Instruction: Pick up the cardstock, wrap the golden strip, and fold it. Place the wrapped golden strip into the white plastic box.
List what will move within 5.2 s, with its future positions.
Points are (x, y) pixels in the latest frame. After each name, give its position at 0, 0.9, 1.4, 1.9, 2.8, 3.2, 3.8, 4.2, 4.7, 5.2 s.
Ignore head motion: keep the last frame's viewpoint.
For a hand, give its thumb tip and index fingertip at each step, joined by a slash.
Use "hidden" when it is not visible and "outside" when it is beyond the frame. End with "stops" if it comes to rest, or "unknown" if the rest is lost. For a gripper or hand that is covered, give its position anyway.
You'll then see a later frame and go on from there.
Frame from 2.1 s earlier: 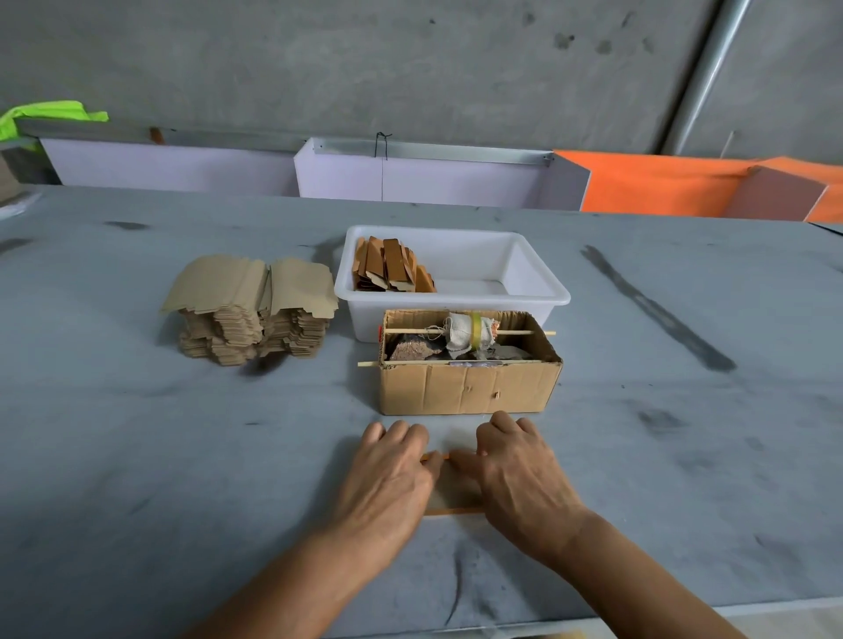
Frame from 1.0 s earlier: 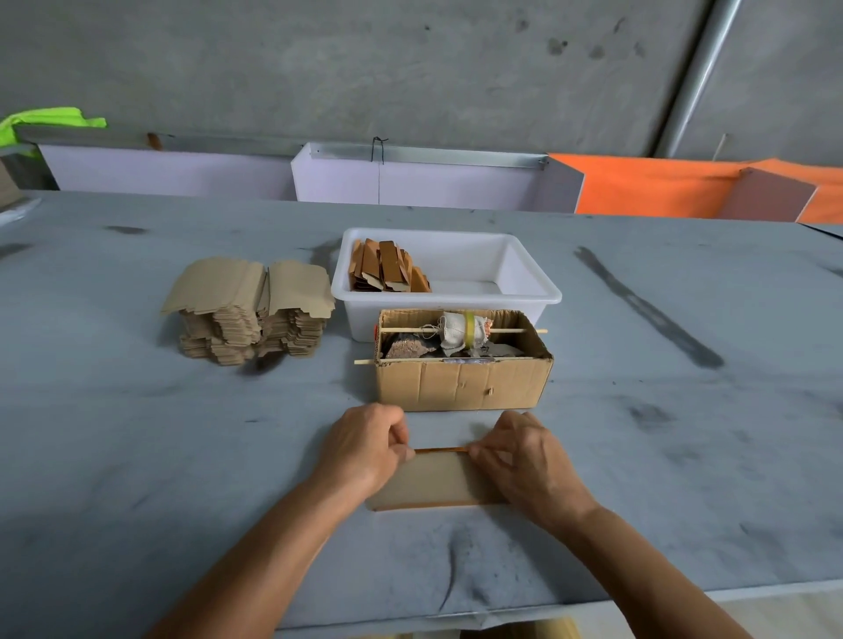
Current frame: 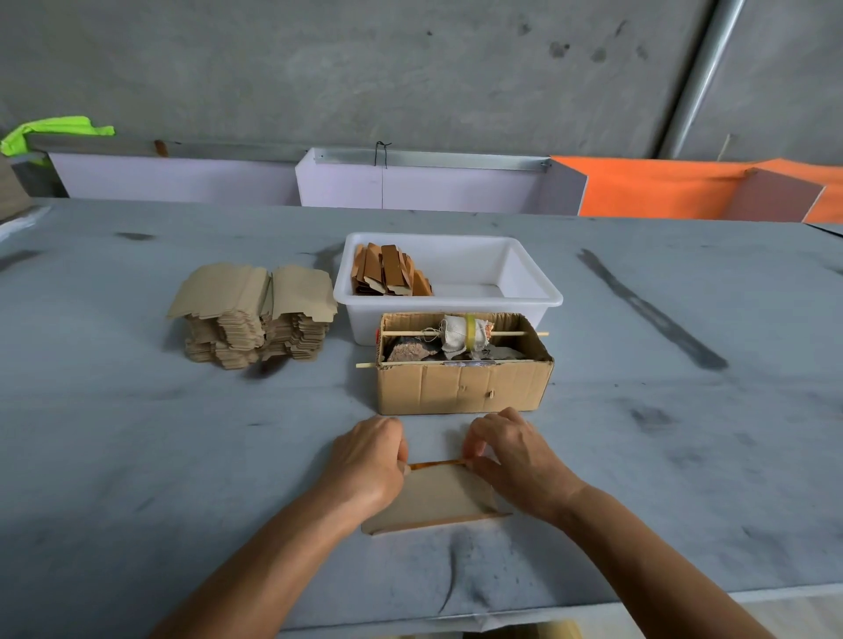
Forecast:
gold foil cardstock sleeve: (437, 495) (475, 413) (467, 411) (468, 401) (461, 401) (466, 403) (463, 424) (464, 427) (466, 439) (465, 457)
left hand: (401, 450)/(405, 450) (414, 406)/(431, 398) (439, 407)/(427, 418) (441, 412)/(436, 417) (438, 415)/(434, 417) (434, 416)/(433, 404) (441, 419)/(427, 413) (434, 429)/(416, 424) (424, 435)/(420, 434) (445, 446)/(430, 450)
right hand: (463, 445)/(458, 444) (519, 431)/(505, 436) (507, 426)/(503, 443) (512, 409)/(507, 421) (508, 419)/(511, 430) (498, 431)/(499, 428) (492, 452)/(495, 442) (499, 452)/(493, 449) (498, 464)/(494, 445) (499, 457)/(494, 420)

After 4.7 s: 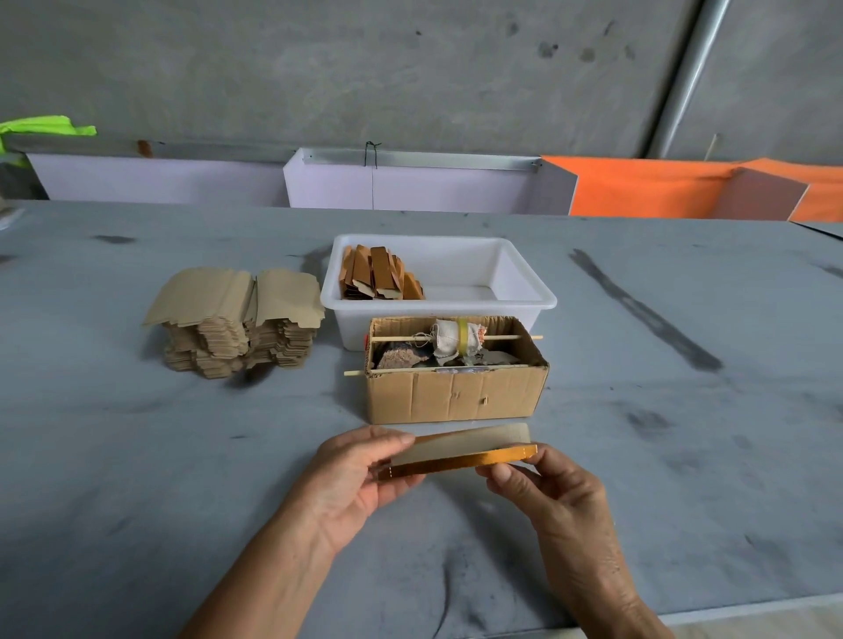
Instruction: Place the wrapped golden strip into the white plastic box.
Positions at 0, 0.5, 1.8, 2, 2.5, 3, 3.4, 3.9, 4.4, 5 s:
gold foil cardstock sleeve: (460, 451) (458, 470) (458, 455) (457, 456) (459, 464) (452, 462) (455, 458) (450, 459) (462, 434) (452, 435)
left hand: (415, 447)/(411, 447) (438, 458)/(422, 463) (449, 471)/(449, 440) (453, 474)/(454, 444) (455, 469)/(451, 441) (451, 477)/(449, 447) (462, 467)/(458, 442) (449, 492)/(453, 454) (449, 446)/(427, 431) (442, 438)/(434, 444)
right hand: (493, 477)/(489, 457) (494, 470)/(489, 430) (477, 453)/(494, 419) (473, 449)/(469, 443) (476, 439)/(471, 444) (470, 440)/(465, 447) (469, 435)/(473, 444) (463, 453)/(458, 458) (474, 441)/(475, 443) (467, 444)/(469, 452)

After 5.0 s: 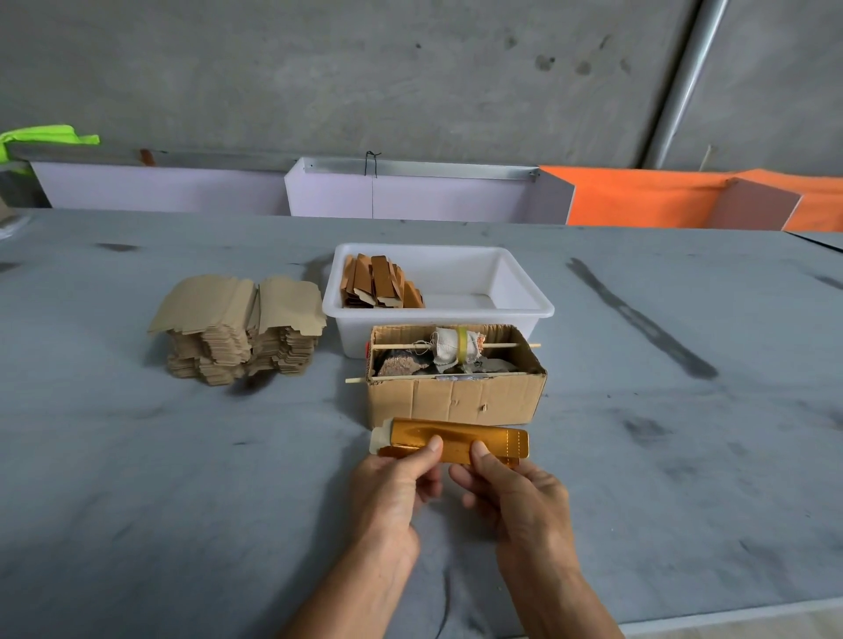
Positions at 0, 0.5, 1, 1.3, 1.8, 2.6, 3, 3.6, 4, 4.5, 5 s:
gold foil cardstock sleeve: (452, 441) (448, 444) (434, 433) (430, 434) (434, 434) (429, 418) (433, 423) stops
left hand: (442, 444)/(434, 450) (387, 417)/(409, 439) (433, 439)/(427, 449) (429, 440)/(423, 446) (430, 442)/(427, 443) (425, 426)/(423, 427) (432, 429)/(432, 436) stops
right hand: (466, 450)/(468, 458) (473, 449)/(466, 458) (461, 438)/(468, 447) (462, 446)/(469, 456) (467, 439)/(473, 448) (511, 412)/(506, 418) (482, 347)/(483, 352) (470, 375)/(483, 370) (459, 366)/(480, 366) (467, 374)/(474, 361) (479, 377)/(483, 371)

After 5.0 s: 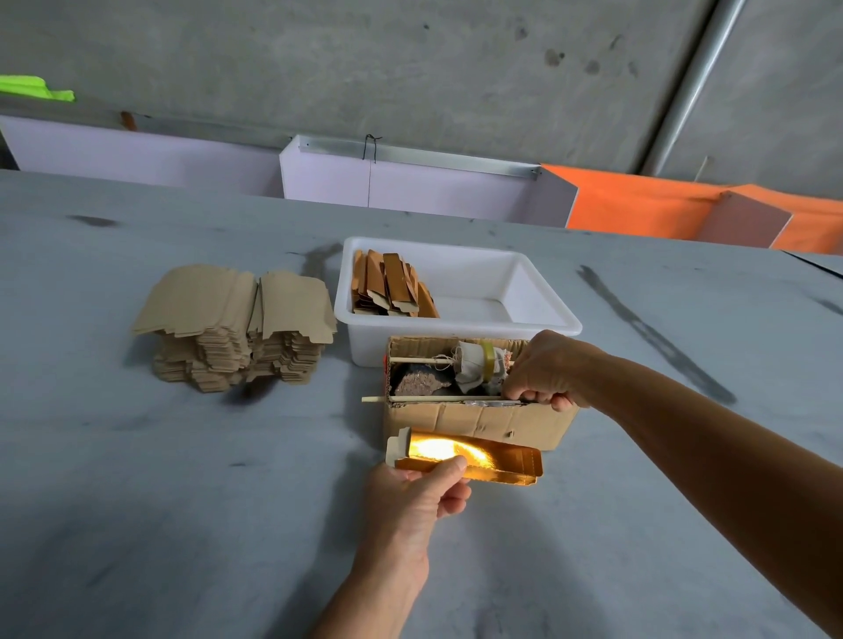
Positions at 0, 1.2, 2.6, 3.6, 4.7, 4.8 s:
gold foil cardstock sleeve: (466, 457) (467, 457) (466, 447) (466, 438) stops
left hand: (462, 460)/(459, 471) (464, 461)/(460, 471) (464, 452)/(460, 459) (462, 439)/(455, 446) stops
right hand: (508, 401)/(515, 395) (489, 395)/(497, 383) (509, 382)/(511, 374) (505, 394)/(510, 390) (500, 426)/(503, 451) (500, 427)/(498, 451)

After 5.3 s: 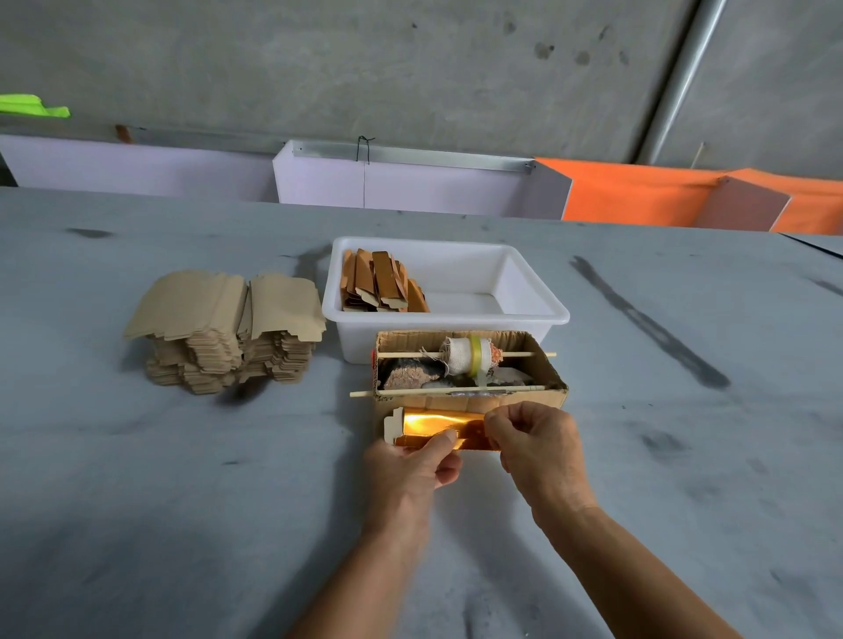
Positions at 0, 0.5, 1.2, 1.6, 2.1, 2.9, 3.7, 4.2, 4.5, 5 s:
gold foil cardstock sleeve: (449, 428) (449, 430) (459, 447) (460, 456) (457, 454) (456, 456) (450, 455) (451, 441) stops
left hand: (454, 431)/(447, 443) (455, 432)/(449, 443) (456, 453)/(454, 461) (459, 460)/(453, 463) (456, 457)/(447, 462) (455, 455)/(454, 464) (448, 458)/(444, 464) (450, 445)/(433, 452) (448, 441)/(432, 446) (452, 440)/(440, 452)
right hand: (487, 409)/(481, 431) (495, 424)/(488, 438) (464, 469)/(475, 496) (465, 477)/(479, 504) (463, 480)/(472, 502) (456, 477)/(473, 499) (450, 477)/(466, 501) (457, 477)/(463, 493) (465, 479)/(466, 491) (458, 478)/(455, 480)

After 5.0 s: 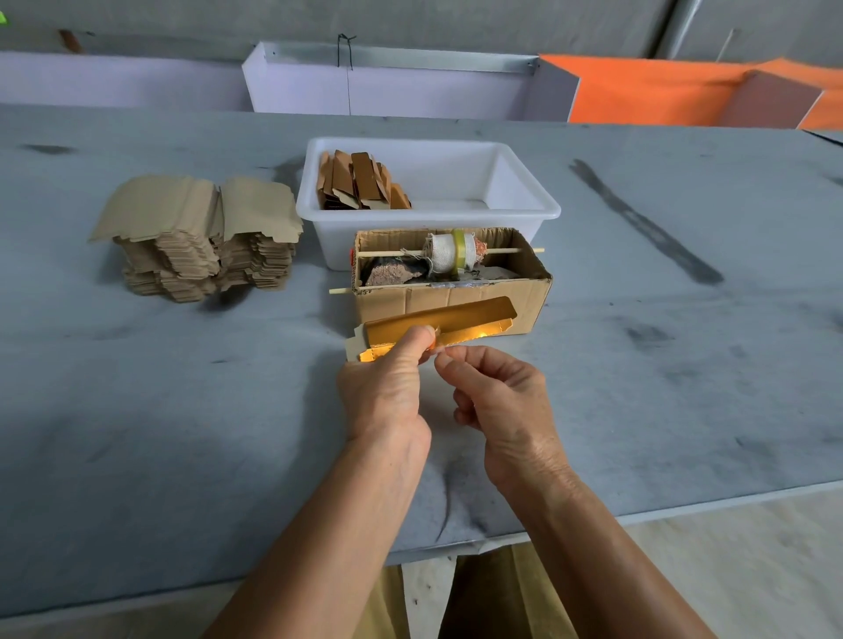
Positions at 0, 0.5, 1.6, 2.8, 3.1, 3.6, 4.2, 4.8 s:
gold foil cardstock sleeve: (433, 329) (439, 328) (460, 330) (464, 337) (467, 333) (463, 328) (448, 337) (445, 320)
left hand: (432, 328)/(418, 336) (436, 321)/(417, 331) (463, 326)/(446, 331) (449, 333)/(438, 347) (438, 335)/(424, 337) (423, 330)/(415, 336) (451, 338)/(435, 341) (399, 307)/(388, 311)
right hand: (436, 360)/(432, 361) (439, 351)/(441, 363) (462, 333)/(462, 363) (445, 341)/(455, 344) (457, 333)/(470, 340) (466, 325)/(471, 331) (482, 330)/(484, 333) (477, 308)/(478, 312)

